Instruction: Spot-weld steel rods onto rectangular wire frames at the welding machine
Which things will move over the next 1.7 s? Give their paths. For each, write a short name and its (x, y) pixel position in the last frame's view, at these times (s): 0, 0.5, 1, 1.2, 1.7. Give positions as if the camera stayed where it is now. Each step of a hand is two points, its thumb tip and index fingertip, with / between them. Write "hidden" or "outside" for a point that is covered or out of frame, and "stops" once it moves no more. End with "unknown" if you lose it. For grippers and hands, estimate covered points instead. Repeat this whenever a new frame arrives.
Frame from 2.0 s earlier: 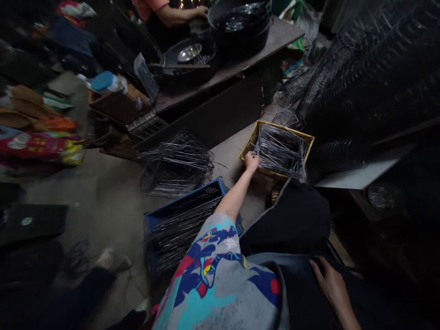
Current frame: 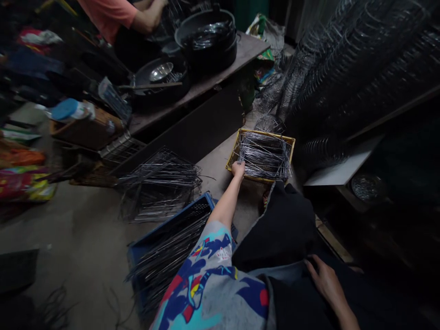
left hand: (243, 161)/(241, 161) (239, 152)/(231, 148) (237, 150)/(235, 151) (241, 159)/(238, 160) (243, 160)/(241, 159)

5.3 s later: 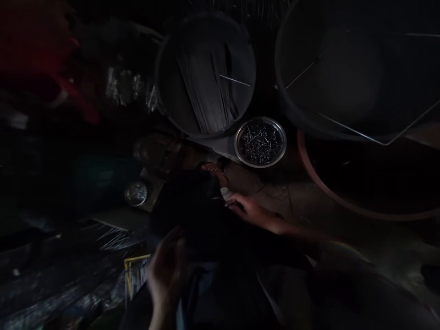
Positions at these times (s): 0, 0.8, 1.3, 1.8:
left hand: (188, 239)/(184, 223) outside outside outside
right hand: (230, 210)/(226, 206) outside outside outside

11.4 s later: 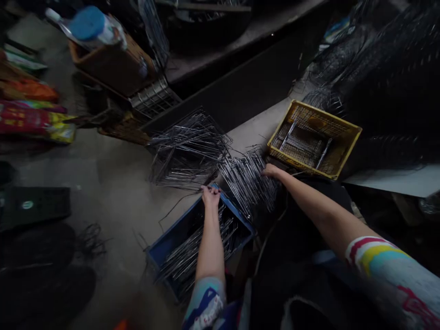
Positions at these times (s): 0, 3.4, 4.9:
small bunch of rectangular wire frames: (305, 144) (294, 147) hidden
left hand: (200, 182)/(211, 187) (244, 157)/(242, 165) (240, 157)/(242, 160)

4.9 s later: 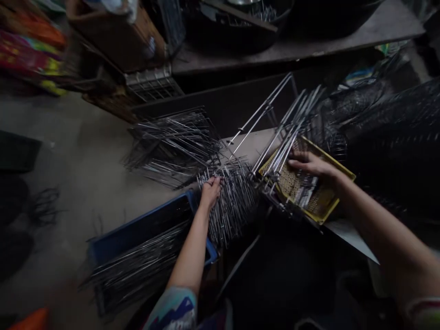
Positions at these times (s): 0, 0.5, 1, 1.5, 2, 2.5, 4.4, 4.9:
small bunch of rectangular wire frames: hidden (224, 197) (222, 194) (221, 186) (226, 188) (228, 188) (226, 186) (226, 195)
left hand: (220, 177)/(223, 179) (213, 183)/(215, 186) unknown

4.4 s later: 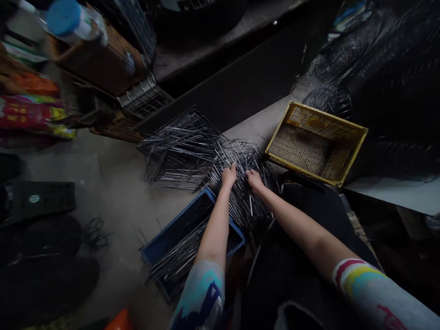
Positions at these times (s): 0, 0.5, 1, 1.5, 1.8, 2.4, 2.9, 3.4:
small bunch of rectangular wire frames: (239, 174) (240, 181) (238, 185) (237, 190) (235, 187) (235, 182) stops
left hand: (237, 164)/(237, 174) (216, 174)/(224, 181) (211, 175)/(219, 183) (233, 180)/(236, 185) (221, 181)/(233, 188) (244, 202)/(244, 196) (241, 202)/(243, 195) (211, 197)/(227, 202)
right hand: (249, 173)/(248, 177) (255, 164)/(258, 170) (229, 173)/(239, 179) (218, 198)/(214, 186) (242, 194)/(247, 195) (229, 187)/(237, 188) (230, 192)/(231, 192) (243, 165)/(246, 170)

